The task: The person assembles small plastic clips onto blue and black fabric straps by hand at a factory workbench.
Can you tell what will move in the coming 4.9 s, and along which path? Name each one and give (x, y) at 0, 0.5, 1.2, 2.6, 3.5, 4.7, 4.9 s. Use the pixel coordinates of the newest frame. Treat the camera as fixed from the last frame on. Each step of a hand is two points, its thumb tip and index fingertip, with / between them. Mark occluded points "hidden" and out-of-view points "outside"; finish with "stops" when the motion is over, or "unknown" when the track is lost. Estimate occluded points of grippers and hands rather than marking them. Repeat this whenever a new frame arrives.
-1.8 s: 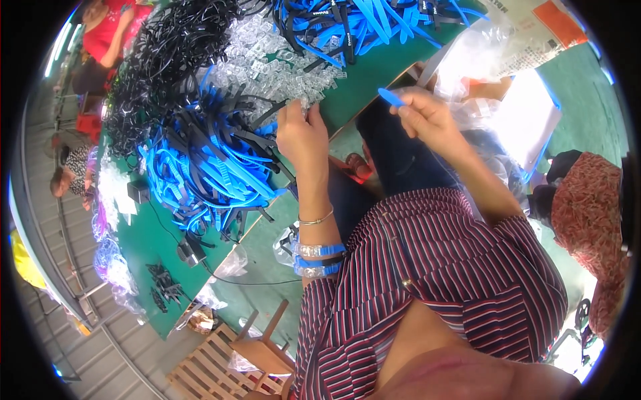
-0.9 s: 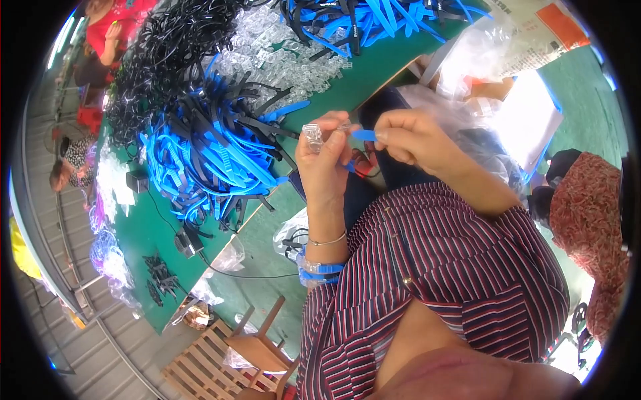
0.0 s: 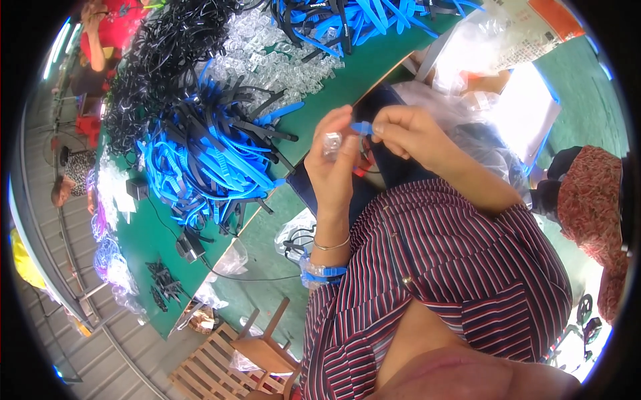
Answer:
blue and black strap: (364, 128) (386, 142) (371, 130) (372, 144) (372, 151) stops
clear plastic buckle: (332, 143) (345, 137) (355, 134) (367, 144) (364, 156) (364, 154) (368, 150)
left hand: (351, 131)/(347, 122) (361, 134)/(365, 138) (357, 135)/(367, 135) (355, 144)/(370, 146) (358, 149)/(362, 151) (358, 154)/(359, 154) (367, 151)/(363, 145)
right hand: (377, 127)/(380, 141) (377, 149)/(381, 137) (387, 135)/(382, 128) (381, 145)/(375, 134) (378, 155)/(374, 144) stops

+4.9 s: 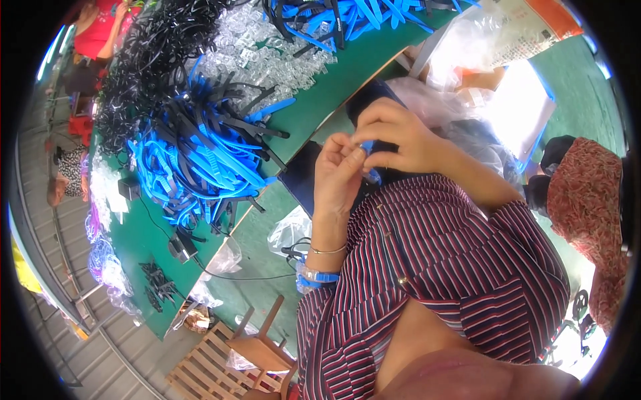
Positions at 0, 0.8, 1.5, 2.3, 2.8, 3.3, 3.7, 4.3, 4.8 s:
blue and black strap: (368, 147) (371, 162) (370, 145) (371, 138) (337, 133) (279, 258) hidden hidden hidden
clear plastic buckle: (361, 148) (359, 168) (362, 150) (356, 156) (340, 156) (272, 249) hidden hidden hidden
black cord with clip: hidden hidden hidden hidden hidden hidden (204, 43) (229, 18) (311, 143)
left hand: (359, 149)/(355, 143) (357, 162)/(368, 169) (354, 153)/(364, 153) (343, 154)/(357, 152) (328, 154)/(337, 136) (370, 113)/(380, 107) (383, 133)/(388, 128) (303, 131)/(309, 112) (282, 145)/(298, 131)
right hand: (369, 153)/(364, 141) (378, 153)/(391, 168) (368, 159)/(360, 141) (372, 154)/(361, 136) (354, 172)/(356, 164) (288, 248)/(271, 242) (206, 47)/(196, 42) outside (386, 61)/(374, 49)

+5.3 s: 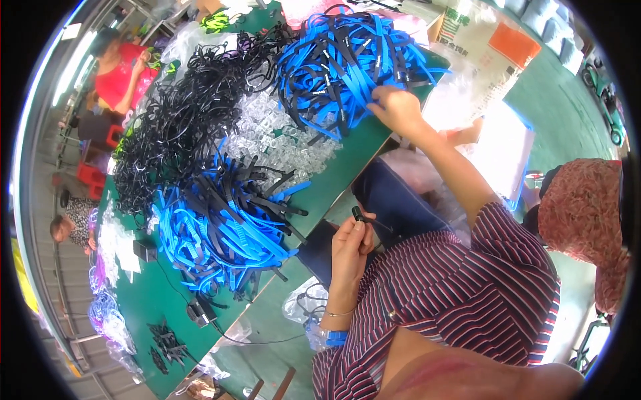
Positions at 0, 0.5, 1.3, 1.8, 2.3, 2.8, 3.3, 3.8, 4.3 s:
black cord with clip: (363, 216) (367, 216) (362, 212) (370, 187) (361, 197) (372, 199) (375, 201) (378, 205) (381, 208)
blue and black strap: (361, 92) (361, 92) (441, 111) (371, 198) (361, 203) (372, 207) (381, 208) (394, 217) (404, 224)
left hand: (360, 223)/(373, 215) (366, 221)/(377, 215) (352, 217)/(362, 205) (371, 204)/(371, 191) (355, 205)/(363, 205) (371, 210)/(378, 199) (377, 213)/(378, 202) (385, 216)/(381, 204) (382, 217)/(383, 213)
right hand: (374, 106)/(379, 98) (365, 112)/(368, 94) (460, 139)/(437, 103) (380, 204)/(379, 198) (376, 209)/(374, 203) (380, 205)/(380, 211) (387, 205)/(385, 213) (386, 206)/(382, 214) (389, 210)/(386, 220)

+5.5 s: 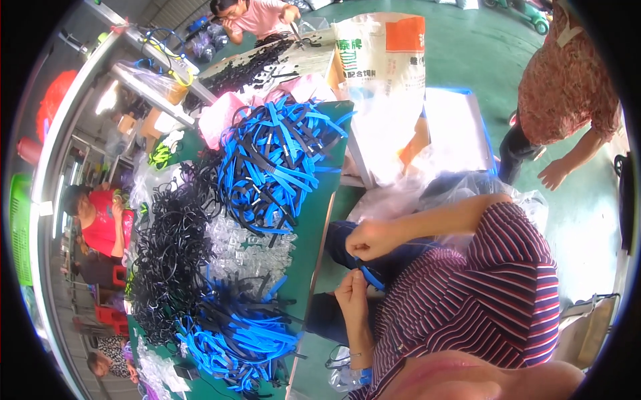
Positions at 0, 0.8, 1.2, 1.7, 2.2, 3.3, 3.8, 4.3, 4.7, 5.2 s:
black cord with clip: (361, 268) (378, 276) (371, 271) (366, 268) hidden hidden hidden hidden hidden hidden
blue and black strap: (370, 275) (365, 213) (337, 253) (324, 215) (330, 243) (335, 257) (329, 249) (327, 259) (334, 257) (343, 265)
small clear plastic loop: hidden hidden hidden hidden hidden (288, 266) (308, 257) (317, 261) (329, 257) hidden
left hand: (358, 275)/(367, 275) (369, 284)/(375, 279) (366, 276)/(371, 273) (369, 269)/(367, 263) (293, 272)/(286, 269) (290, 263)/(283, 262) (312, 262)/(304, 261) (322, 264)/(314, 263) (329, 262)/(320, 261) (328, 269)/(334, 277)
right hand: (357, 253)/(357, 253) (359, 177)/(357, 187) (348, 257)/(351, 256) (340, 219)/(334, 227) (340, 239)/(339, 247) (346, 256)/(345, 262) (340, 246)/(341, 251) (332, 251)/(344, 256) (335, 250)/(344, 257) (336, 273)/(335, 265)

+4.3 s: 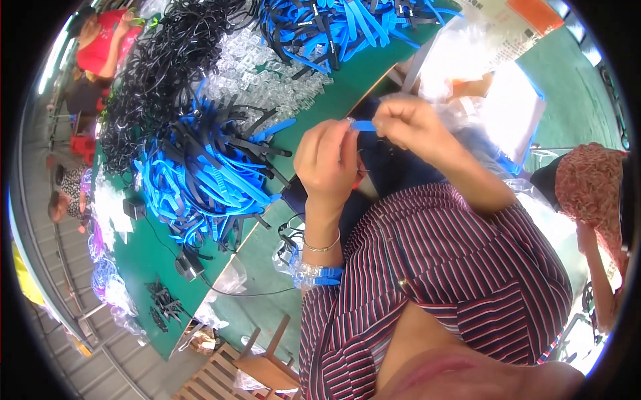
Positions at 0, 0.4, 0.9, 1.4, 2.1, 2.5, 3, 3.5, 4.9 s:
blue and black strap: (364, 126) (369, 128) (374, 143) (345, 108) (349, 124) (348, 130) (356, 115) (357, 123) (358, 147)
small clear plastic loop: (351, 122) (366, 125) hidden hidden hidden hidden hidden hidden hidden
clear plastic buckle: hidden hidden hidden hidden hidden (237, 74) (236, 61) (339, 125) (352, 155)
left hand: (352, 129)/(347, 122) (362, 130)/(355, 123) (352, 138)/(354, 152) (263, 78)/(252, 70) (244, 87)/(242, 80) (243, 84)/(241, 78) (230, 69)/(232, 65) (319, 123)/(341, 129) (344, 149)/(350, 149)
right hand: (376, 119)/(386, 133) (376, 121)/(381, 135) (361, 149)/(365, 138) (365, 113)/(368, 111) (369, 131)/(372, 129) (367, 135)/(371, 135) (376, 121)/(375, 120) (376, 127)/(369, 117) (367, 156)/(361, 143)

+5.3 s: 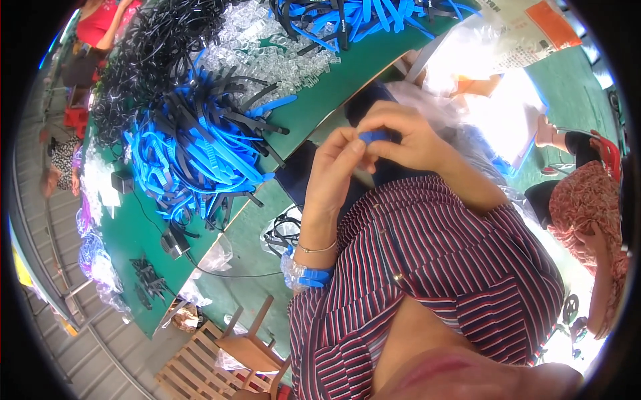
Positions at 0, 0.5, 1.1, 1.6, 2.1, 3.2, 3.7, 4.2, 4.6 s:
black cord with clip: hidden hidden hidden hidden hidden (372, 134) (331, 144) (291, 157) (262, 167)
blue and black strap: (373, 136) (361, 155) (363, 145) (365, 142) (360, 136) (336, 141) (332, 167) (327, 191) (280, 204)
clear plastic buckle: (359, 141) (370, 150) (353, 154) (353, 148) (347, 153) (302, 153) (312, 149) (296, 159) (257, 203)
left hand: (358, 140)/(363, 144) (374, 154)/(374, 157) (345, 145)/(367, 153) (351, 150)/(359, 160) (337, 143)/(354, 145) (285, 154)/(292, 153) (327, 147)/(334, 146) (314, 170)/(317, 153) (234, 190)/(235, 170)
right hand: (370, 144)/(366, 133) (374, 147)/(384, 152) (367, 147)/(367, 137) (363, 158)/(353, 139) (362, 144)/(352, 129) (367, 152)/(354, 131) (355, 218)/(356, 199) (310, 182)/(304, 174) (268, 153)/(274, 155)

